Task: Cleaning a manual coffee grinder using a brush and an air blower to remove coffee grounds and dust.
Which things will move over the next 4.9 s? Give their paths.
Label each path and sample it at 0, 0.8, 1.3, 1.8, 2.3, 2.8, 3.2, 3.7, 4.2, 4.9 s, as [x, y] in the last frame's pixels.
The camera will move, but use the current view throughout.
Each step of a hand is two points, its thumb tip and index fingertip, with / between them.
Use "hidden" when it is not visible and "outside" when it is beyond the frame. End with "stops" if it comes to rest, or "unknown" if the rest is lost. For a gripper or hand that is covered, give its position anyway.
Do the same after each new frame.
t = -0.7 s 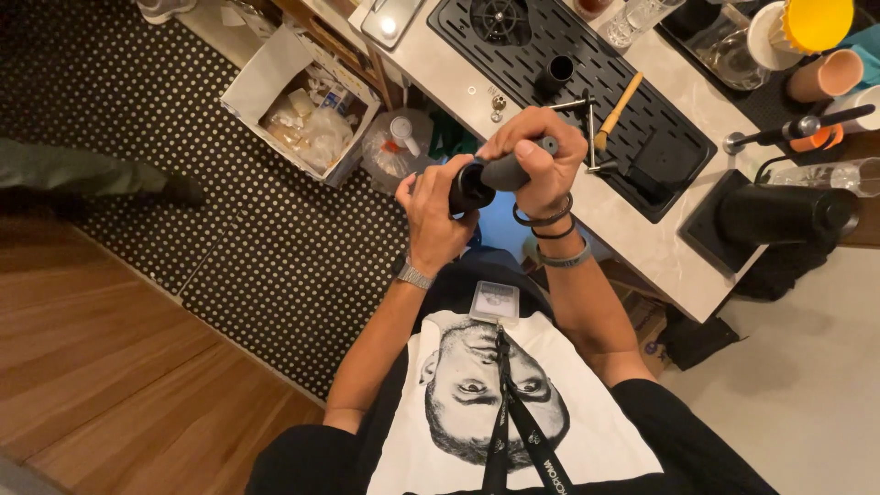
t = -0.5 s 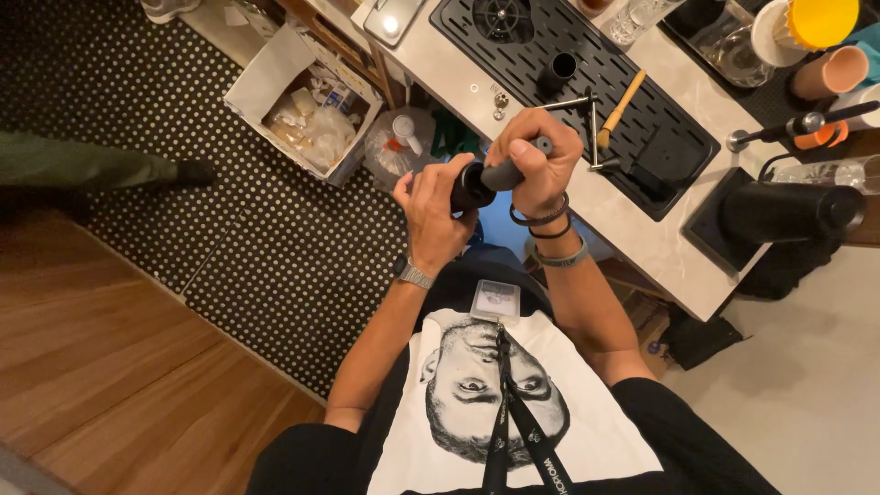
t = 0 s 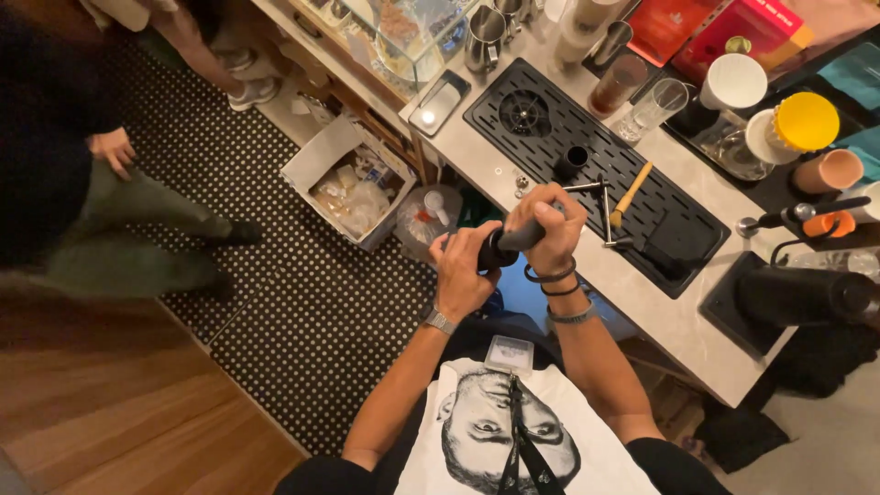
black cylindrical coffee grinder body: [495, 252] [560, 247] [515, 230] [524, 233] [519, 234] [456, 251] [414, 267] [376, 274] [428, 263] [486, 271]
gray rubber air blower: [528, 234] [637, 218] [633, 152] [636, 161] stops
wooden-handled brush: [631, 194] [631, 194] [631, 194] [635, 189] [656, 169] [487, 219] [436, 259] [459, 273] [474, 282] [515, 258]
left hand: [496, 269]/[499, 222] [554, 262]/[565, 217] [528, 245]/[510, 205] [536, 248]/[521, 208] [532, 242]/[519, 206] [479, 255]/[453, 220] [425, 278]/[408, 243] [369, 262]/[350, 245] [400, 242]/[415, 238] [493, 284]/[491, 251]
right hand: [536, 198]/[531, 223] [660, 196]/[640, 221] [621, 145]/[648, 147] [626, 179]/[643, 184] [619, 182]/[616, 187] [473, 228]/[474, 225] [453, 234]/[451, 234] [467, 244]/[460, 253] [443, 295]/[463, 249] [475, 281]/[498, 264]

